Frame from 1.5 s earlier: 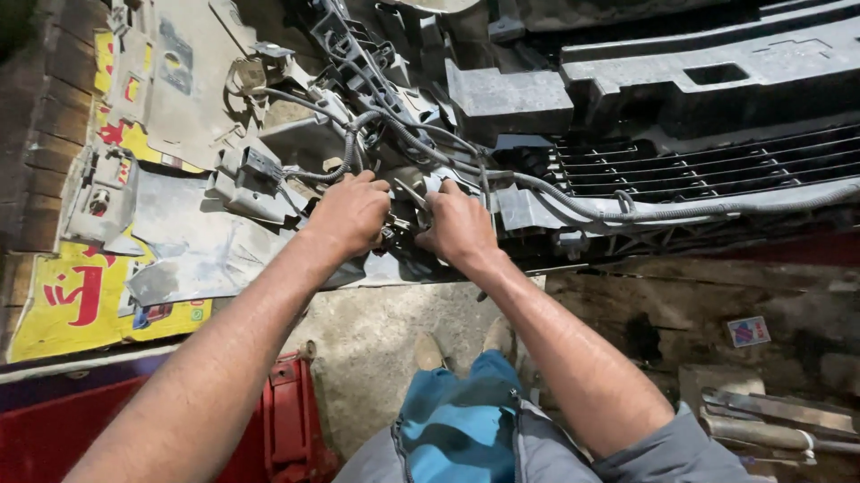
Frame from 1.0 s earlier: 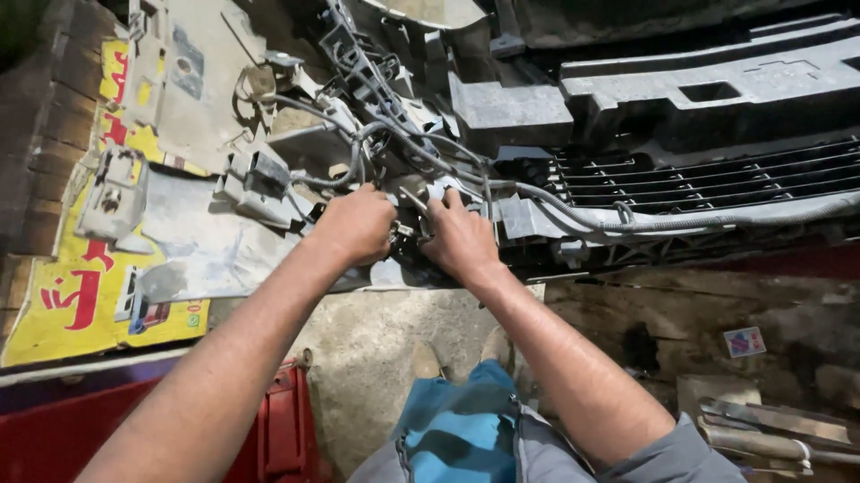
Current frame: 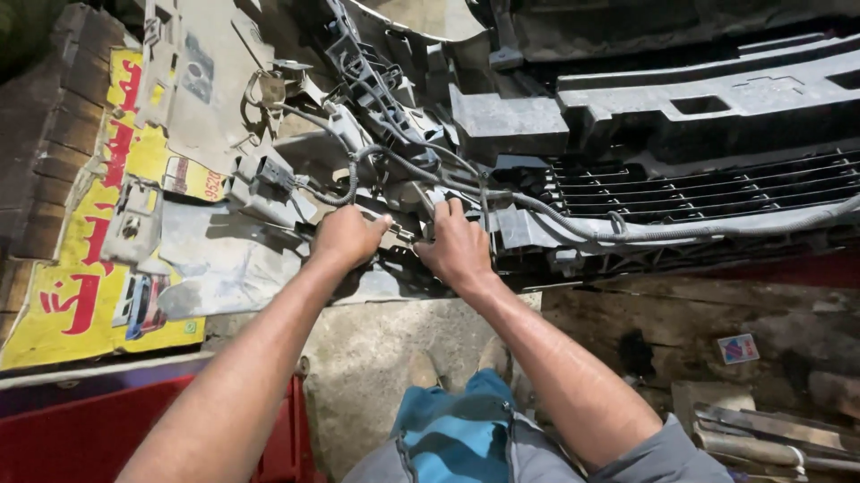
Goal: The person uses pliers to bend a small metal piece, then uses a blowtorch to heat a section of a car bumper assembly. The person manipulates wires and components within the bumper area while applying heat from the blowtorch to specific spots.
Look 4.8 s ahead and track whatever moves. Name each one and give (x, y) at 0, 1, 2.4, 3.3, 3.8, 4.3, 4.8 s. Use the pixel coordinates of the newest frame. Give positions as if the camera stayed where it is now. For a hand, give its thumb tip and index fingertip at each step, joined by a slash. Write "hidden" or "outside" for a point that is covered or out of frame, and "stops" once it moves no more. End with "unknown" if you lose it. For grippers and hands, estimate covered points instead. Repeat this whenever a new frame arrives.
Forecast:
red-handled pliers: (430, 211) (430, 209) (429, 223) (489, 274) (491, 273) (493, 265) (496, 265)
left hand: (390, 223)/(363, 237) (394, 218)/(382, 221) (401, 232)/(384, 226) (379, 225)/(372, 227) (389, 215)/(372, 224) (396, 218)/(386, 230) (395, 216)/(386, 227)
right hand: (419, 249)/(440, 223) (419, 248)/(440, 226) (424, 246)/(439, 230) (436, 250)/(437, 231) (437, 249)/(439, 226) stops

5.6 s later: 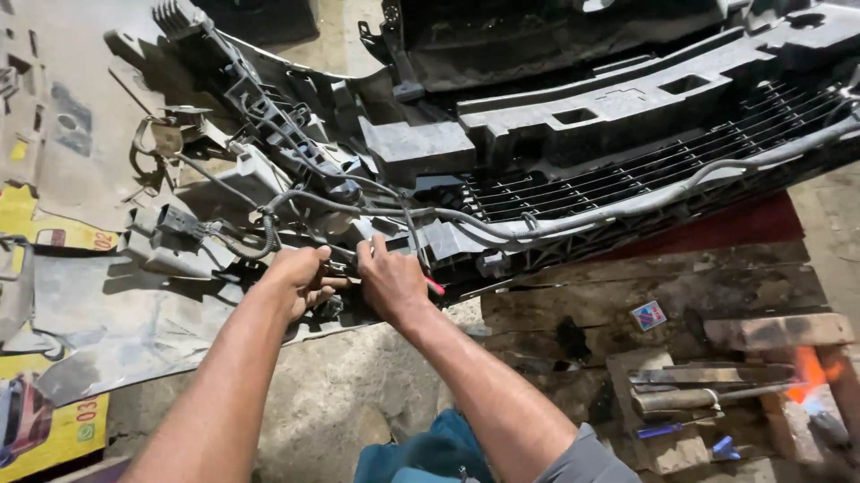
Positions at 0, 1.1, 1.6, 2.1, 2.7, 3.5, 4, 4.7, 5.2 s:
red-handled pliers: (430, 284) (434, 286) (436, 294) (384, 280) (389, 311) (388, 309) (379, 312) (366, 313) (383, 299)
right hand: (374, 272)/(370, 255) (370, 273)/(375, 261) (376, 282)/(377, 261) (366, 278)/(362, 255) (383, 318)/(371, 303) (388, 312)/(382, 320) (373, 302)/(371, 308) (356, 296)/(355, 307) (375, 304)/(380, 310)

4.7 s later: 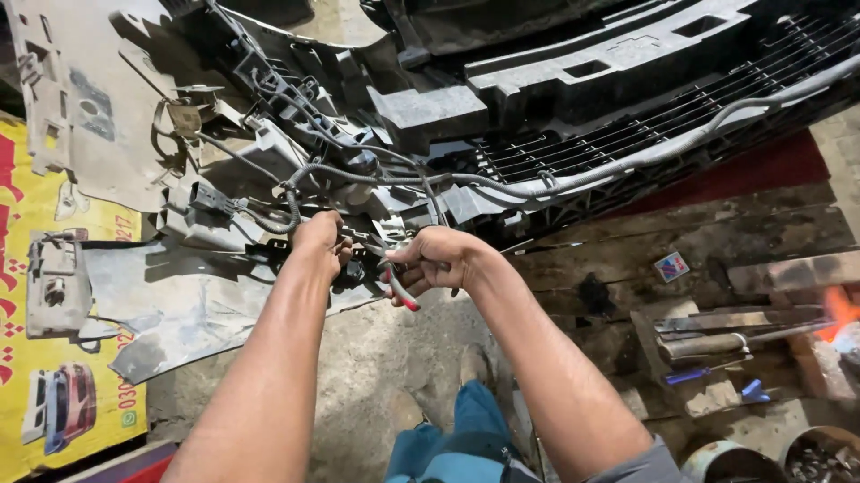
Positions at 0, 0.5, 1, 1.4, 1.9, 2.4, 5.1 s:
red-handled pliers: (396, 275) (414, 259) (408, 231) (413, 225) (395, 217) (381, 188) (616, 301)
blowtorch with yellow hose: (851, 360) (851, 360) (851, 360) (851, 360) hidden hidden outside
car bumper assembly: (441, 156) (440, 156) (444, 152) (446, 153) (443, 151) (444, 152) (405, 139)
left hand: (339, 224)/(329, 229) (340, 220)/(327, 229) (339, 222)/(327, 234) (343, 217)/(328, 231) (323, 207)/(336, 225) (339, 224)/(336, 233) (303, 205)/(308, 210)
right hand: (386, 259)/(385, 270) (406, 265)/(411, 271) (409, 243)/(396, 230) (420, 237)/(395, 214) (408, 227)/(395, 221) (397, 224)/(390, 222) outside

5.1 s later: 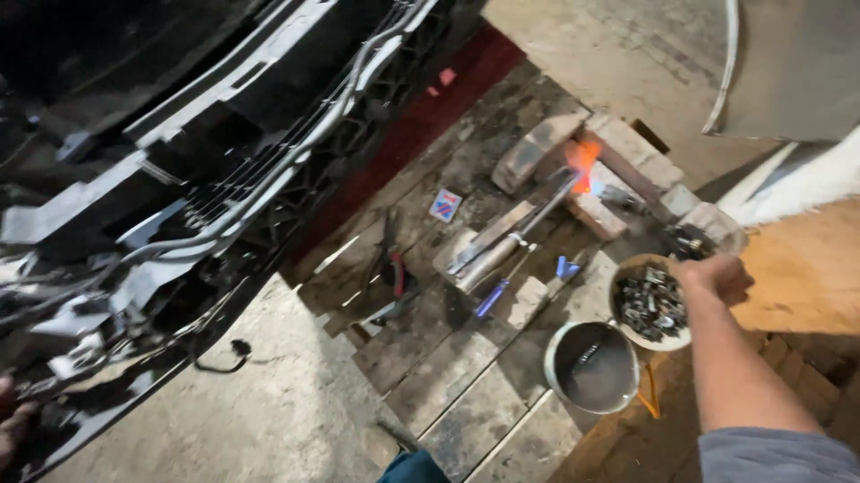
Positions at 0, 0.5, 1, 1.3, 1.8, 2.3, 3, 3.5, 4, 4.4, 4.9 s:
blowtorch with yellow hose: (672, 233) (690, 210) (339, 151) outside outside outside outside outside outside outside outside
car bumper assembly: (134, 235) (144, 234) (107, 243) (99, 234) (112, 231) (106, 230) (114, 229) (114, 231) (106, 234) stops
left hand: (28, 373)/(49, 371) (38, 388)/(26, 368) outside outside outside outside outside outside outside outside outside
right hand: (700, 266)/(725, 270) (734, 251)/(745, 233) (442, 167)/(455, 138) (210, 222)/(226, 187) (122, 275)/(119, 248) (101, 275)/(93, 248) (75, 283)/(71, 259) (87, 280)/(80, 255) (89, 291)/(86, 264) (80, 288)/(75, 258) (76, 288)/(76, 261)

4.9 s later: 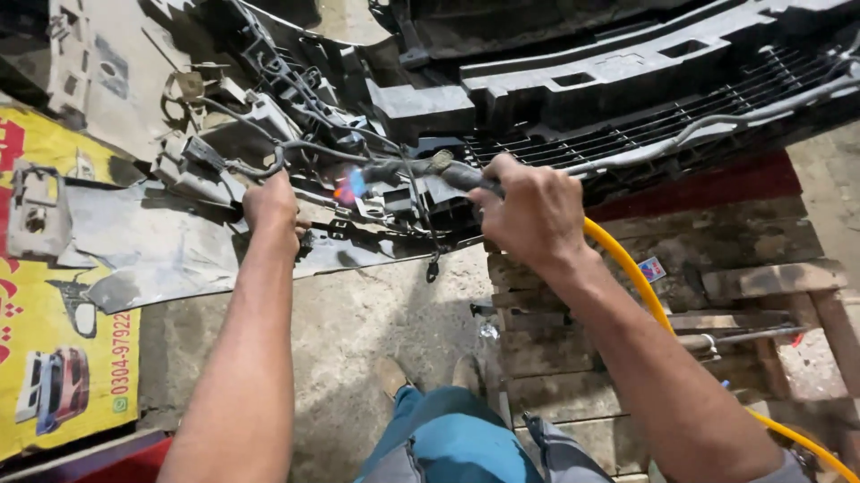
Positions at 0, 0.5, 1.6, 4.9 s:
blowtorch with yellow hose: (443, 166) (443, 164) (423, 173) (856, 404)
right hand: (481, 195)/(490, 178) (479, 199)/(487, 180) (460, 199)/(473, 186) (796, 362)/(794, 359)

